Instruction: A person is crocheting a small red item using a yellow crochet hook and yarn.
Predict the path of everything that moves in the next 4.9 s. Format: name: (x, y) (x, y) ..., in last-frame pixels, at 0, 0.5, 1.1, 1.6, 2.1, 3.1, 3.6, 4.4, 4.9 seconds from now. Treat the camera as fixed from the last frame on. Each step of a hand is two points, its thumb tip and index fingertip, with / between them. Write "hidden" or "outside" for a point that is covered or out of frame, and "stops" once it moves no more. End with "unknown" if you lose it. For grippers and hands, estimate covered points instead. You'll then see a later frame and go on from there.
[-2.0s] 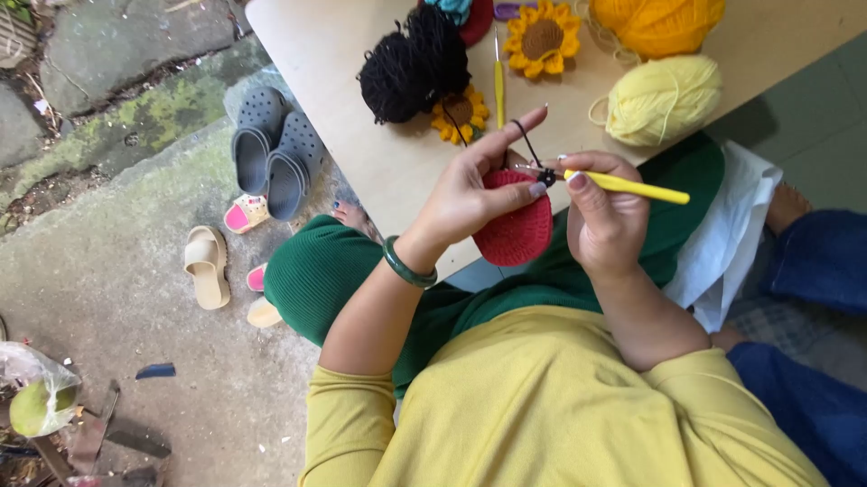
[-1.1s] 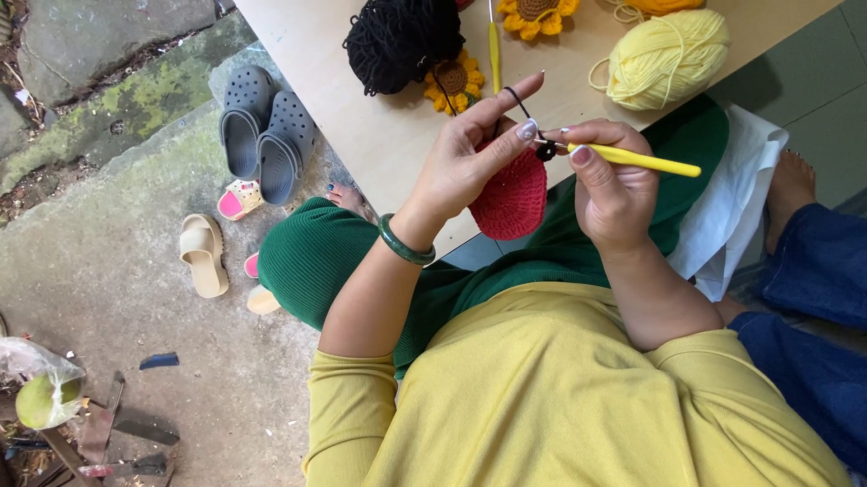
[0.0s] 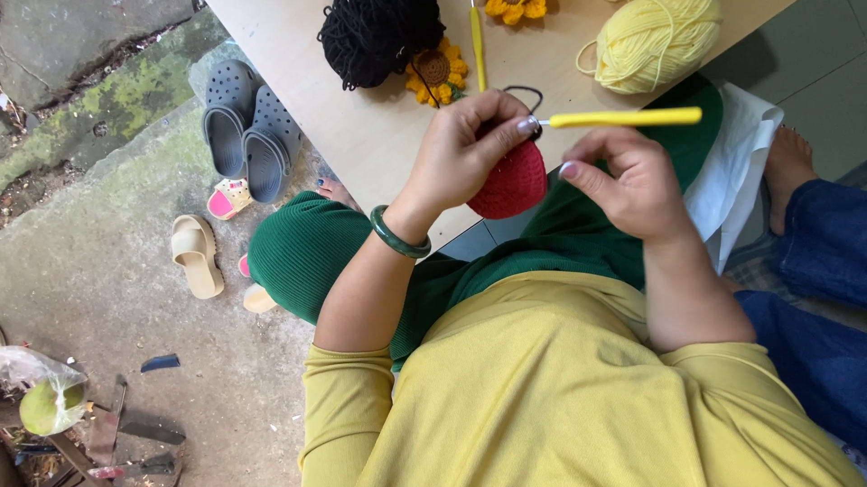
red crocheted piece with black yarn: (511, 180) (502, 166) (496, 172) (490, 168) (490, 159) (490, 156) (487, 158) stops
yellow crochet hook: (607, 119) (594, 84) (585, 91) (580, 83) (580, 68) (580, 68) (576, 68) stops
left hand: (530, 123)/(533, 127) (507, 104)/(513, 106) (500, 112)/(504, 113) (491, 106)/(498, 108) (489, 93)/(496, 97) (490, 89)/(496, 94) (486, 91)/(493, 95) stops
right hand: (563, 167)/(567, 154) (530, 174)/(535, 137) (528, 160)/(535, 135) (562, 164)/(572, 153) (611, 219)/(606, 191) (616, 220)/(618, 189) stops

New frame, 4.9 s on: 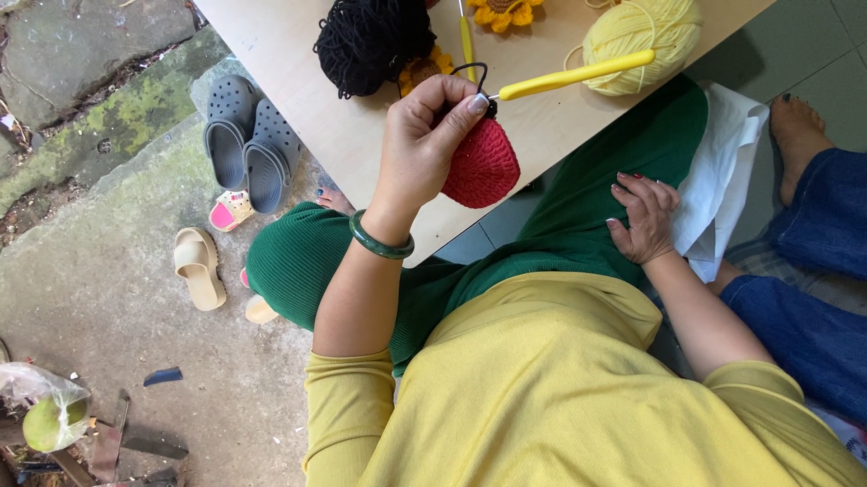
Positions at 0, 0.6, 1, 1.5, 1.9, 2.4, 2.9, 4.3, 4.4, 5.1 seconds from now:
yellow crochet hook: (561, 78) (557, 80) (553, 81) (554, 81) (553, 80) (560, 89) (574, 103) stops
left hand: (474, 100)/(483, 102) (472, 102)/(479, 105) (468, 103)/(477, 104) (469, 103)/(477, 107) (468, 103)/(478, 104) (479, 107)/(484, 111) (496, 115)/(498, 121) stops

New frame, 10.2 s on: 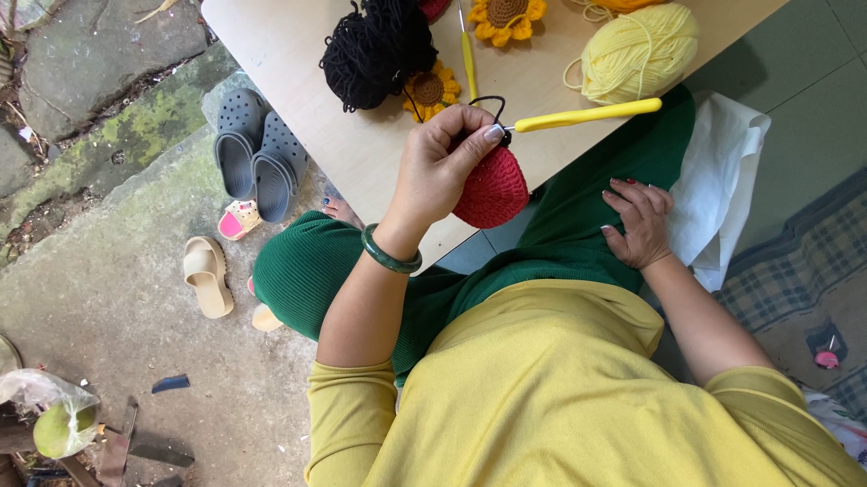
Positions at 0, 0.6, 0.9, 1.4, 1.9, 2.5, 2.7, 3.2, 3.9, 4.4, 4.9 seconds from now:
red crocheted piece with black yarn: (490, 187) (490, 187) (484, 187) (479, 176) (475, 173) (468, 172) (468, 173) (467, 187) (467, 201) (480, 183) (496, 179)
yellow crochet hook: (573, 118) (572, 118) (563, 119) (547, 107) (547, 127) (550, 137) (558, 136) (574, 144) (587, 144) (547, 155) (561, 118)
left hand: (497, 129)/(500, 133) (497, 129)/(499, 135) (495, 129)/(495, 134) (498, 150)/(490, 95) (495, 147)/(467, 67) (494, 162)/(471, 76) (493, 164)/(464, 71) (490, 175)/(471, 78) (492, 193)/(496, 101) (507, 171)/(475, 72) (503, 166)/(452, 39)
right hand: (604, 230)/(602, 193) (602, 228)/(601, 193) (588, 200)/(589, 177) (532, 105)/(524, 99) (526, 122)/(532, 118) (535, 132)/(541, 126) (546, 131)/(548, 126) (558, 143)/(564, 141) (565, 152)/(566, 147) (514, 159)/(530, 148) (535, 122)/(544, 111)

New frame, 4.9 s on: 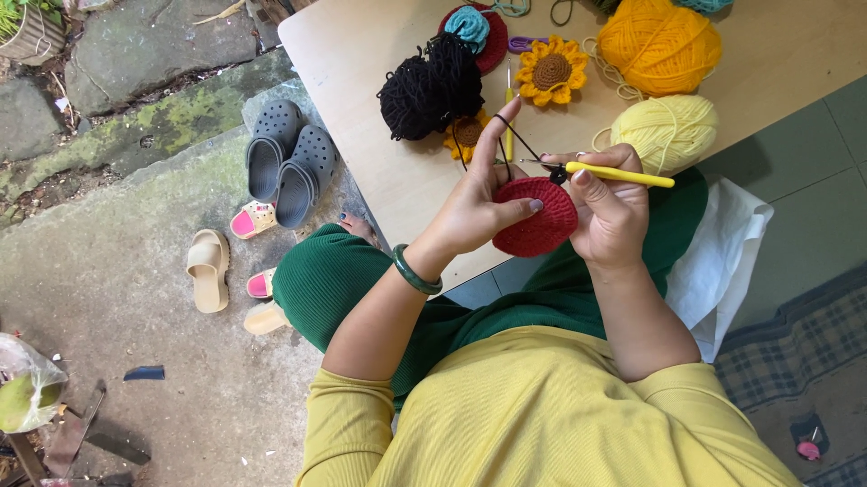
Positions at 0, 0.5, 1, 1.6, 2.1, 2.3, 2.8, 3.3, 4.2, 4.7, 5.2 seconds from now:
red crocheted piece with black yarn: (534, 216) (545, 204) (531, 182) (527, 198) (531, 207) (528, 214) (532, 215) (533, 218) (530, 217) (533, 215) (538, 217)
yellow crochet hook: (601, 172) (613, 155) (602, 149) (598, 150) (594, 177) (592, 180) (602, 187) (598, 197) (595, 197) (598, 192) (604, 182)
left hand: (544, 206)/(518, 90) (511, 178)/(485, 153) (534, 185)/(522, 154) (530, 180)/(522, 176) (541, 190)/(515, 170) (535, 185)/(509, 164) (537, 190)/(506, 161) (544, 198)/(505, 164) (538, 199)/(501, 173) (531, 196)/(502, 172) (533, 189)/(502, 163)
right hand: (577, 171)/(586, 164) (600, 157)/(602, 146) (582, 149)/(586, 140) (590, 154)/(591, 145) (558, 164)/(569, 162) (555, 166)/(565, 165) (565, 170)/(576, 173) (559, 185)/(571, 188) (560, 185)/(570, 186) (562, 180)/(574, 180) (569, 171)/(579, 173)

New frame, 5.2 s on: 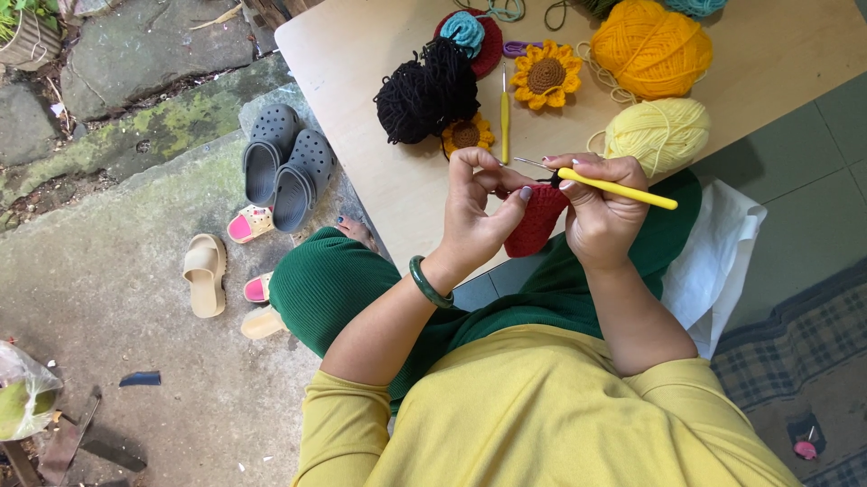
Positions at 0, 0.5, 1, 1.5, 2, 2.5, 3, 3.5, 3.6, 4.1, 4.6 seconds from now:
red crocheted piece with black yarn: (534, 219) (529, 221) (535, 216) (526, 210) (535, 183) (535, 206) (533, 210) (528, 209) stops
left hand: (528, 191)/(497, 166) (508, 176)/(503, 162) (529, 196)/(528, 191) (540, 201)/(541, 166) (538, 187)/(545, 148) (545, 185)/(539, 143) (541, 192)/(528, 134) (537, 186)/(530, 133) (536, 186)/(529, 133) (534, 194)/(525, 139) (531, 194)/(526, 141)
right hand: (564, 173)/(573, 175) (565, 180)/(575, 179) (571, 174)/(579, 171) (568, 174)/(575, 168) (561, 179)/(569, 177) (577, 169)/(576, 169) (580, 176)/(582, 179) (579, 181)/(582, 182) (578, 181)/(582, 182) (570, 191)/(571, 192) (570, 192)/(571, 194)

